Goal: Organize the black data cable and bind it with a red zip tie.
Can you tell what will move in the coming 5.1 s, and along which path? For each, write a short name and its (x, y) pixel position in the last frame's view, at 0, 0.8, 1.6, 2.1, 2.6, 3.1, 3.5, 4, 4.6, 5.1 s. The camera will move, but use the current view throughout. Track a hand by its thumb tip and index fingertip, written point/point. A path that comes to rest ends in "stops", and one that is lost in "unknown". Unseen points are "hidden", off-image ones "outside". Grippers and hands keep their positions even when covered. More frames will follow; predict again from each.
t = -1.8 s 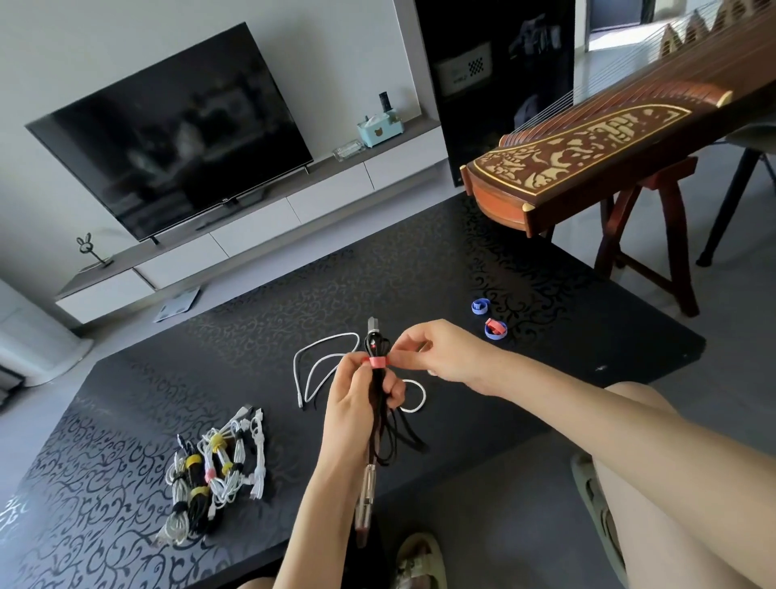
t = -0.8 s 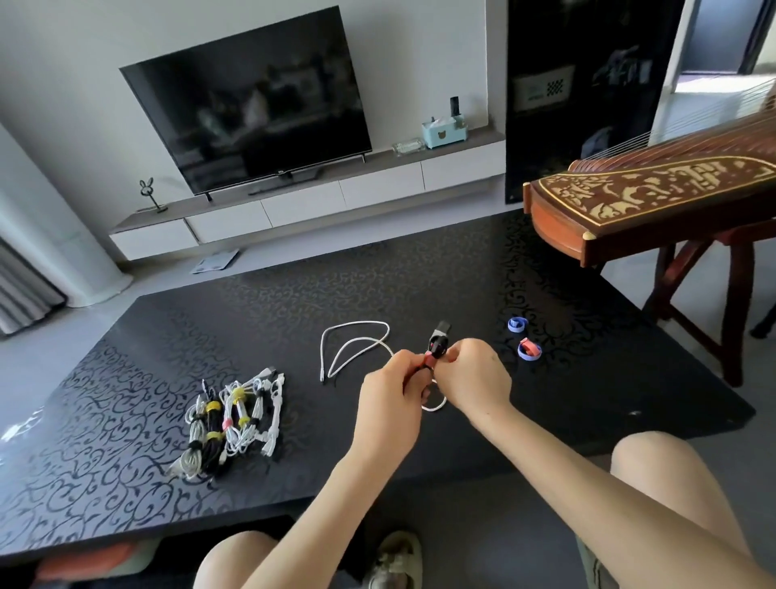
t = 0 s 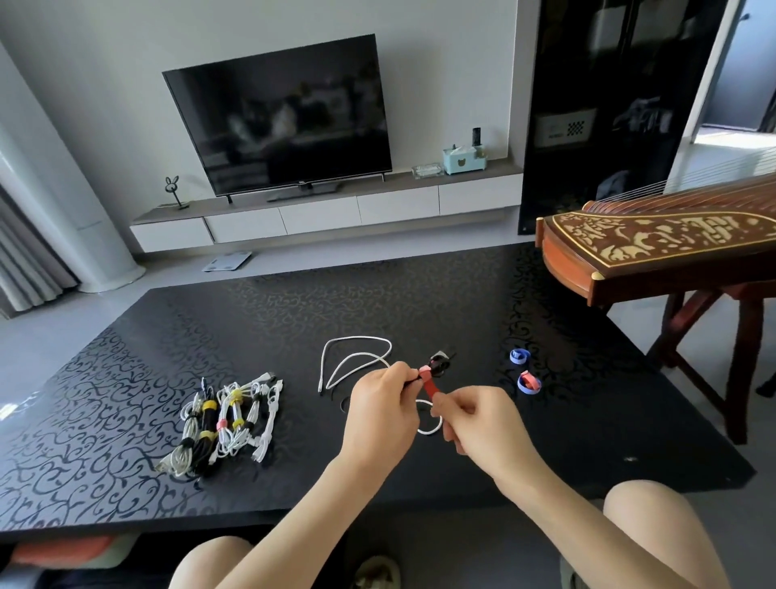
black data cable: (415, 380) (412, 411) (412, 416) (471, 348) (434, 371) (416, 403) (405, 388) (419, 403) (430, 395) (462, 389)
red cable tie: (428, 380) (446, 353) (437, 364) (445, 364) (451, 363) (447, 350) (410, 336) (445, 350) (452, 346) (455, 375)
left hand: (412, 373)/(411, 388) (450, 359)/(438, 378) (430, 360)/(433, 377) (427, 360)/(434, 371) (440, 369)/(435, 378) (455, 351)/(459, 355) (424, 341)/(435, 348) (443, 352)/(455, 356) (452, 353)/(451, 368) (437, 359)/(481, 427)
right hand: (434, 393)/(431, 422) (504, 321)/(479, 318) (449, 372)/(443, 399) (451, 353)/(447, 384) (470, 325)/(449, 355) (444, 345)/(429, 344) (428, 367)/(415, 375) (443, 346)/(427, 340) (449, 347)/(440, 355) (478, 370)/(468, 375)

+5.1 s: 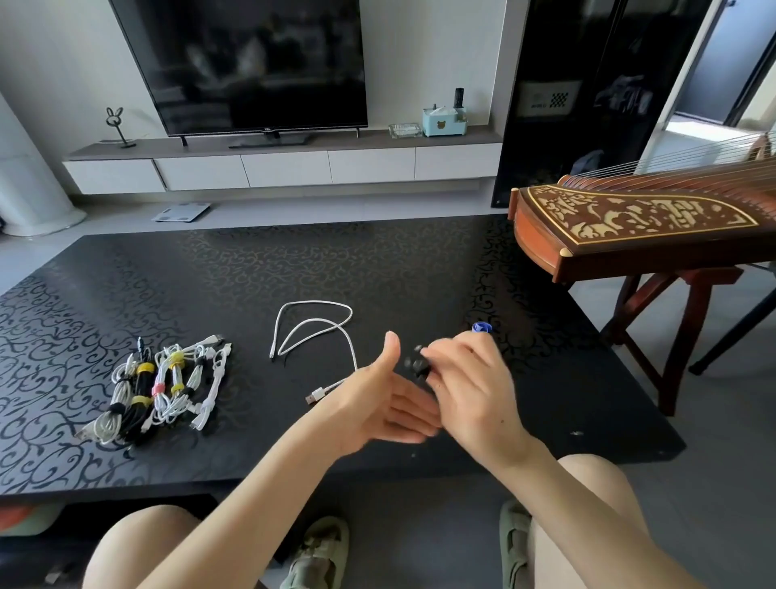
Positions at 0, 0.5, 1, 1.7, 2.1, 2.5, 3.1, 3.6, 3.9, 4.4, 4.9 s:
black data cable: (418, 366) (414, 361) (445, 326) (451, 334) (463, 320) (424, 312) (396, 349) (399, 377) (401, 373) (410, 359) (433, 354)
red cable tie: (413, 349) (416, 370) hidden hidden hidden hidden (377, 387) (370, 417) hidden hidden hidden
red cable tie: hidden (488, 351) (490, 343) (519, 327) (492, 331) (472, 344) (468, 358) (399, 343) (406, 337) (429, 343) (458, 335)
left hand: (395, 331)/(436, 404) (416, 341)/(425, 350) (470, 341)/(456, 342) (478, 344)/(464, 346) (497, 322)/(496, 336) (459, 315)/(458, 326) (392, 311)/(439, 354) (402, 355)/(420, 383) (404, 332)/(426, 338) (406, 328)/(417, 325) (431, 322)/(443, 328)
right hand: (436, 346)/(426, 350) (491, 355)/(481, 339) (488, 340)/(494, 361) (524, 329)/(519, 329) (500, 332)/(493, 340) (480, 324)/(508, 366) (474, 364)/(480, 380) (406, 357)/(413, 375) (418, 348)/(412, 369) (438, 351)/(429, 337) (463, 319)/(457, 311)

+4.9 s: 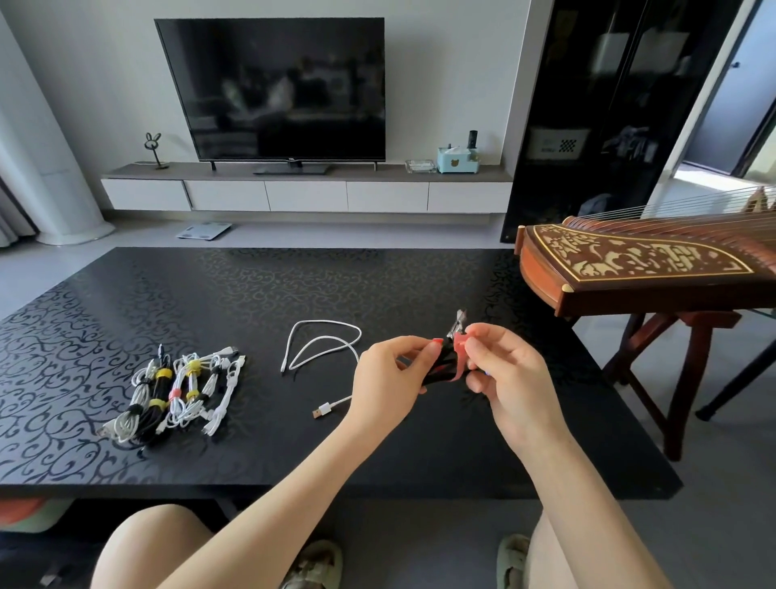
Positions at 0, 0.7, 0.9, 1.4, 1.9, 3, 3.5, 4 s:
black data cable: (436, 372) (428, 366) (427, 364) (431, 368) (431, 362) (426, 401) (437, 360) (476, 333)
red cable tie: (460, 355) (454, 358) (453, 361) (454, 363) (453, 350) (467, 385) (469, 363) (471, 366)
left hand: (436, 342)/(446, 347) (442, 346)/(450, 349) (442, 344)/(449, 349) (440, 360)/(456, 360) (441, 358)/(436, 373) (440, 381)/(441, 400) (451, 354)/(447, 349) (458, 340)/(448, 344)
right hand: (465, 340)/(460, 332) (459, 337)/(450, 332) (462, 346)/(449, 338) (463, 344)/(452, 347) (482, 330)/(472, 341) (460, 376)/(478, 399) (474, 360)/(458, 381) (469, 359)/(456, 378)

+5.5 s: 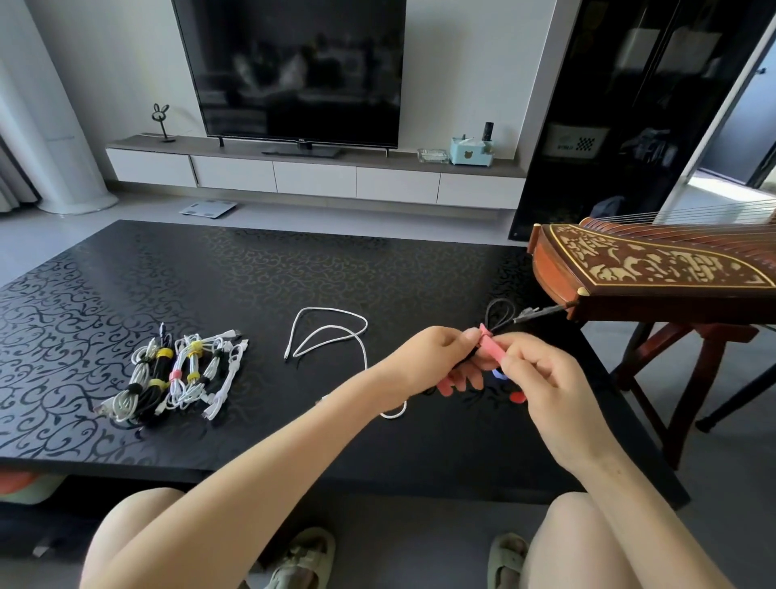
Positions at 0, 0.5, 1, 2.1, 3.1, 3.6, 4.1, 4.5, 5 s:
black data cable: (475, 346) (515, 348) (524, 454) (512, 397) (478, 457) (470, 465) (469, 448) (478, 440) (460, 445)
red cable tie: (445, 386) (431, 391) hidden (427, 415) (421, 460) (420, 462) (418, 421) (413, 424) hidden
red cable tie: (491, 347) (488, 361) (486, 395) (480, 384) (473, 423) (478, 445) (482, 437) (482, 417) hidden
left hand: (478, 328)/(486, 362) (476, 338)/(482, 372) (482, 412)/(471, 438) (470, 371)/(468, 396) (466, 419)/(464, 449) (465, 436)/(468, 458) (465, 370)/(451, 434) (439, 407)/(424, 413) (433, 418)/(410, 400)
right hand: (500, 355)/(483, 373) (500, 381)/(491, 386) (468, 353)/(462, 354) (512, 437)/(494, 436) (476, 397)/(480, 420) (462, 457)/(475, 453) (463, 441)/(490, 460) (463, 419)/(491, 450) (452, 411)/(489, 456)

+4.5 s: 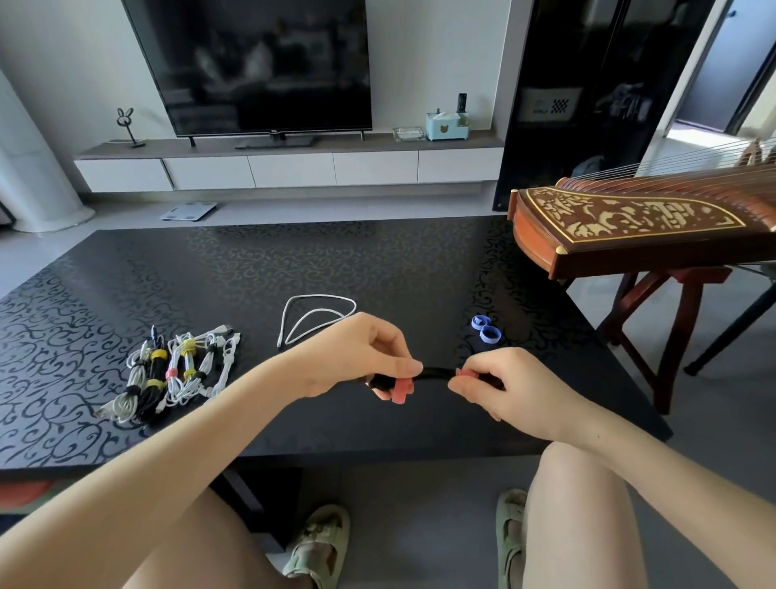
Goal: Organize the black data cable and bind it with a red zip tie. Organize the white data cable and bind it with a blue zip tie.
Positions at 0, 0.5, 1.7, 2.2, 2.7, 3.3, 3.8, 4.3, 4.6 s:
black data cable: (434, 373) (418, 379) (172, 363) (56, 328) (73, 304) (192, 372) stops
red cable tie: (401, 389) hidden hidden (218, 331) (214, 336) (232, 342) stops
red cable tie: (466, 374) hidden hidden hidden (225, 362) (232, 368) stops
white data cable: (320, 313) (320, 313) (320, 313) (320, 313) (320, 313) (339, 321) (399, 268) (366, 245) (340, 244)
left hand: (422, 368)/(409, 376) (418, 380)/(396, 367) (299, 360)/(289, 375) (178, 350)/(183, 368) (222, 348)/(231, 350) (362, 382)/(371, 376) (390, 253)/(398, 270) (389, 101)/(405, 150) (357, 113)/(377, 144)
right hand: (446, 377)/(475, 402) (434, 370)/(471, 406) (318, 380)/(346, 409) (235, 338)/(230, 371) (305, 329)/(297, 316) (380, 395)/(376, 377) (440, 191)/(426, 230) outside/(421, 46) (434, 87)/(435, 131)

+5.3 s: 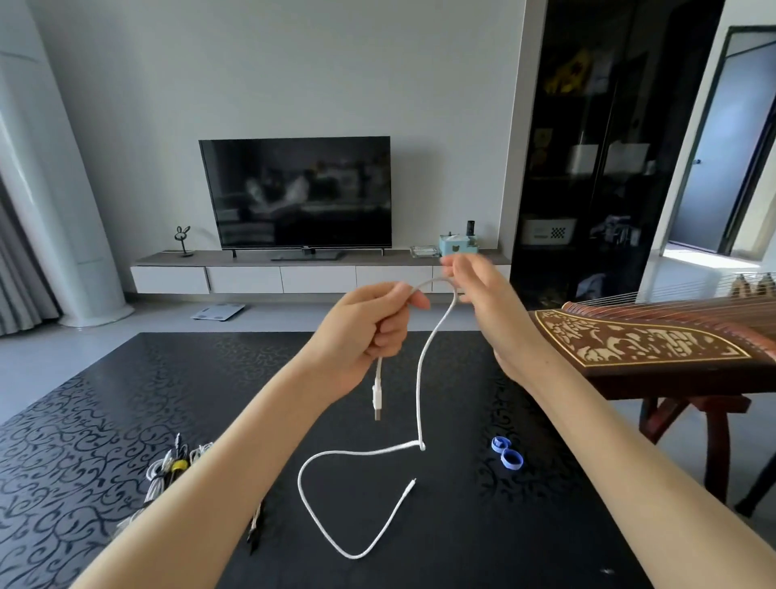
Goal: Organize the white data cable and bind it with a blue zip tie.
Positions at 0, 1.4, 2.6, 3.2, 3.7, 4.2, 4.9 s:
white data cable: (420, 376) (330, 422) (367, 393) (363, 376) (341, 393) (397, 419) (391, 416)
left hand: (406, 285)/(423, 307) (299, 263)/(304, 285) (358, 370)/(361, 399) (388, 348)/(390, 378) (308, 299)/(316, 323) (395, 375)/(410, 429) (402, 428)/(392, 447)
right hand: (451, 252)/(434, 269) (376, 466)/(373, 487) (406, 342)/(404, 366) (379, 326)/(373, 329) (404, 461)/(392, 476) (398, 373)/(415, 374) (442, 363)/(436, 383)

